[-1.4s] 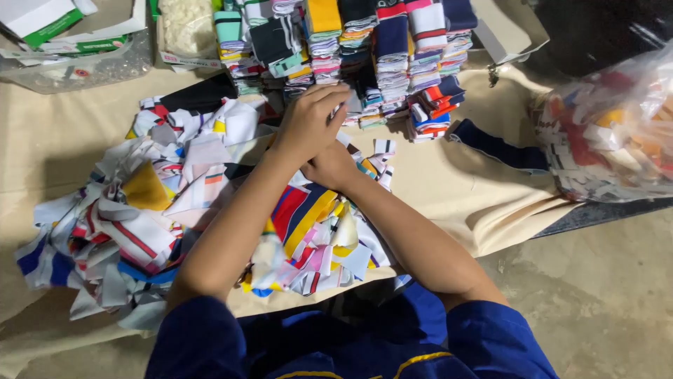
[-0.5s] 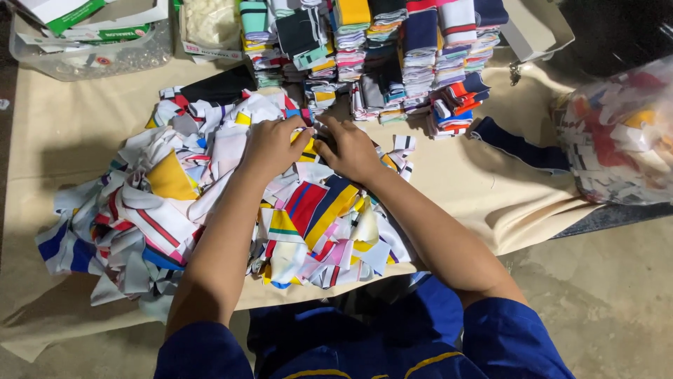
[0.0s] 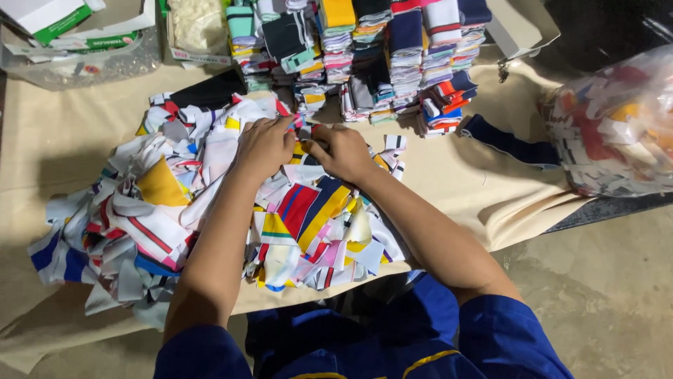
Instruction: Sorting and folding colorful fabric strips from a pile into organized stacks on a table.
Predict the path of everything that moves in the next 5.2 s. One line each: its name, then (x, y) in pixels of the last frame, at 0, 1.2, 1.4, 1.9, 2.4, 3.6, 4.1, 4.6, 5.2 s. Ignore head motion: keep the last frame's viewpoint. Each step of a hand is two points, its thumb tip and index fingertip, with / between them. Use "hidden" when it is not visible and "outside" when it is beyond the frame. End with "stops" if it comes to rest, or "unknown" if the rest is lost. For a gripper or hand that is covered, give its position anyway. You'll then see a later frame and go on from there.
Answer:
blue, pink and white striped fabric strip: (300, 126) (309, 136) (308, 132) (307, 130) (302, 122) (282, 145) (293, 132) (339, 109) (334, 158)
left hand: (292, 134)/(293, 120) (294, 130)/(299, 132) (304, 133)/(304, 122) (299, 124)/(299, 128) (289, 117)/(294, 116) (250, 93)/(258, 98) (247, 98)/(256, 109) (250, 99)/(258, 113) (321, 163)/(325, 167)
right hand: (307, 145)/(313, 143) (303, 148)/(309, 134) (302, 143)/(315, 135) (302, 136)/(304, 111) (315, 133)/(311, 105) (295, 154)/(297, 144) (311, 141)/(295, 128) (338, 110)/(339, 100) (342, 147)/(341, 139)

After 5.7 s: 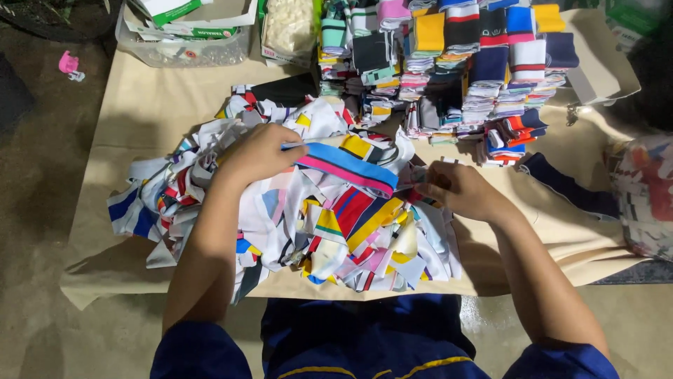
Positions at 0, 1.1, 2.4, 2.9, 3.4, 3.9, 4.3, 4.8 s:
blue, pink and white striped fabric strip: (349, 168) (405, 177) (376, 161) (365, 150) (383, 128) (358, 130) (328, 161) (354, 177)
left hand: (301, 147)/(300, 155) (399, 199)/(398, 156) (344, 142)/(352, 156) (369, 137)/(355, 149) (390, 145)/(381, 119) (342, 126)/(329, 88) (280, 182)/(283, 184) (352, 171)/(346, 173)
right hand: (419, 189)/(426, 193) (414, 170)/(400, 172) (429, 173)/(424, 160) (424, 140)/(419, 135) (380, 153)/(385, 132) (382, 167)/(384, 175) (356, 170)/(358, 177) (413, 147)/(409, 134)

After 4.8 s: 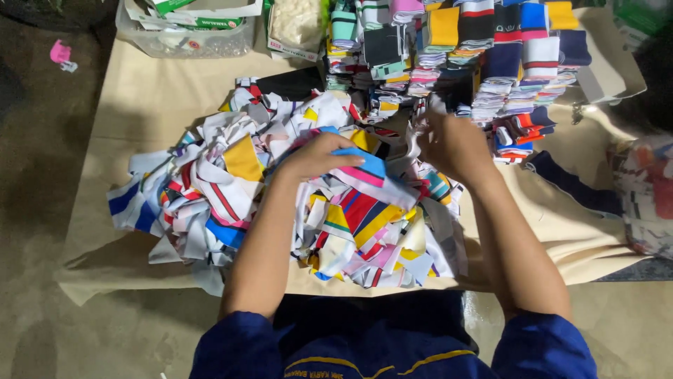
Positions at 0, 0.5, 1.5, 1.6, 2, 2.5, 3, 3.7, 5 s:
blue, pink and white striped fabric strip: (360, 171) (353, 158) (361, 154) (362, 153) (367, 161) (350, 146) (371, 152) (373, 141) (371, 146)
left hand: (357, 164)/(351, 167) (363, 150)/(355, 160) (351, 159)/(354, 152) (355, 146)/(350, 159) (378, 162)/(372, 167) (343, 135)/(334, 149) (384, 153)/(390, 146) (378, 142)/(375, 142) (384, 148)/(376, 147)
right hand: (420, 141)/(414, 128) (365, 172)/(363, 172) (378, 148)/(373, 150) (377, 147)/(373, 149) (379, 158)/(377, 152) (381, 149)/(383, 143) (386, 154)/(385, 132) (382, 142)/(388, 133) (381, 147)/(380, 151)

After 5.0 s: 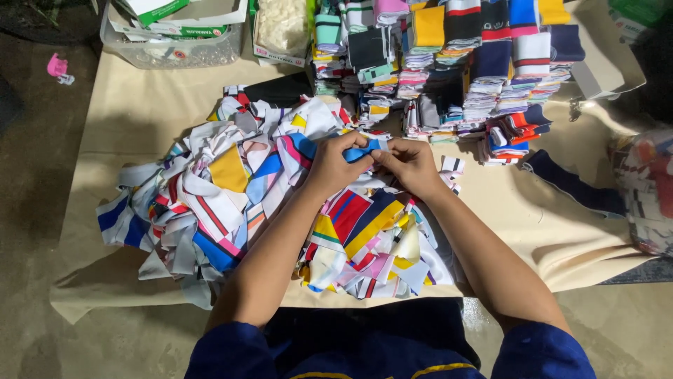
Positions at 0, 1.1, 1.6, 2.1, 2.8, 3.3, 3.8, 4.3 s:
blue, pink and white striped fabric strip: (363, 152) (371, 142) (386, 151) (399, 151) (396, 142) (424, 140) (430, 146) (420, 159)
left hand: (376, 153)/(368, 153) (373, 143)/(366, 147) (374, 151)/(367, 154) (378, 158)/(373, 159) (307, 151)/(304, 155) (322, 152)/(318, 142) (349, 157)/(337, 152) (335, 161)/(337, 149)
right hand: (373, 153)/(373, 157) (394, 129)/(392, 134) (427, 144)/(423, 139) (461, 135)/(458, 135) (524, 123)/(512, 119) (544, 127)/(535, 127) (544, 131)/(543, 140) (506, 129)/(506, 126)

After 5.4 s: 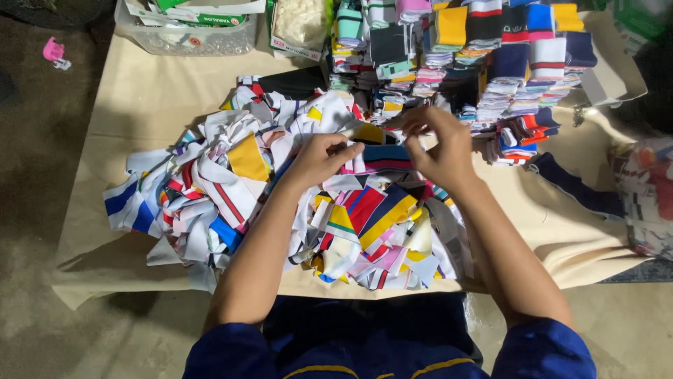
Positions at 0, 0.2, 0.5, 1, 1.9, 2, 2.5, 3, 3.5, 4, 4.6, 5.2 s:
blue, pink and white striped fabric strip: (381, 158) (367, 157) (366, 161) (362, 156) (372, 162) (361, 162) stops
left hand: (357, 148)/(348, 159) (369, 159)/(350, 158) (355, 155)/(356, 155) (357, 151)/(363, 152) (369, 157)/(363, 154) (368, 157)/(364, 152) (367, 154)/(371, 157) (358, 156)/(365, 158) (356, 157)/(361, 163) (356, 159)/(360, 161) (374, 168)/(364, 164) (363, 161)/(366, 158)
right hand: (404, 135)/(400, 127) (386, 152)/(390, 144) (380, 154)/(376, 141) (380, 160)/(379, 151) (379, 154)/(383, 148) (371, 165)/(377, 165) (363, 166)/(372, 165) (381, 150)/(378, 158) (367, 163)/(366, 154) (369, 162)/(372, 159) stops

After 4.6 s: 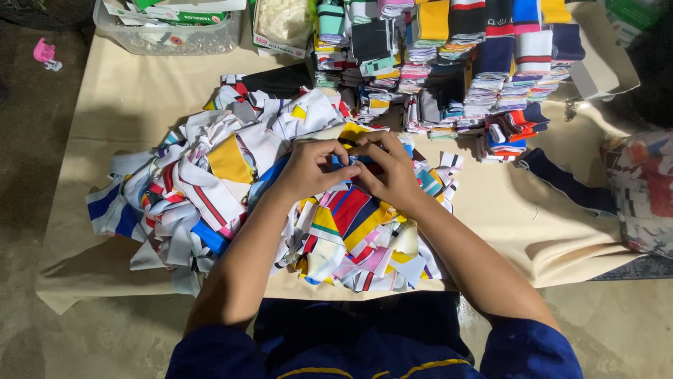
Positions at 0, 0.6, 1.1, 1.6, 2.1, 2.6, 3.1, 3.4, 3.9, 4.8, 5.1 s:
blue, pink and white striped fabric strip: (342, 166) (346, 164) (351, 165) (356, 160) (356, 147) (343, 139) (372, 137) (373, 148) (350, 160) (359, 162) (356, 163)
left hand: (358, 167)/(348, 163) (348, 161)/(350, 157) (344, 163)/(343, 162) (329, 155)/(328, 154) (321, 137)/(338, 125) (308, 127)/(317, 124) (334, 147)/(324, 123) (345, 162)/(352, 155) (346, 162)/(351, 150) (353, 169)/(355, 164) (352, 168)/(354, 162)
right hand: (353, 159)/(352, 156) (355, 161)/(356, 158) (361, 166)/(363, 157) (380, 165)/(375, 148) (390, 157)/(393, 142) (387, 158)/(388, 143) (417, 130)/(414, 124) (414, 130)/(412, 121) (371, 159)/(358, 144) (372, 163)/(371, 158) (370, 170)/(366, 154)

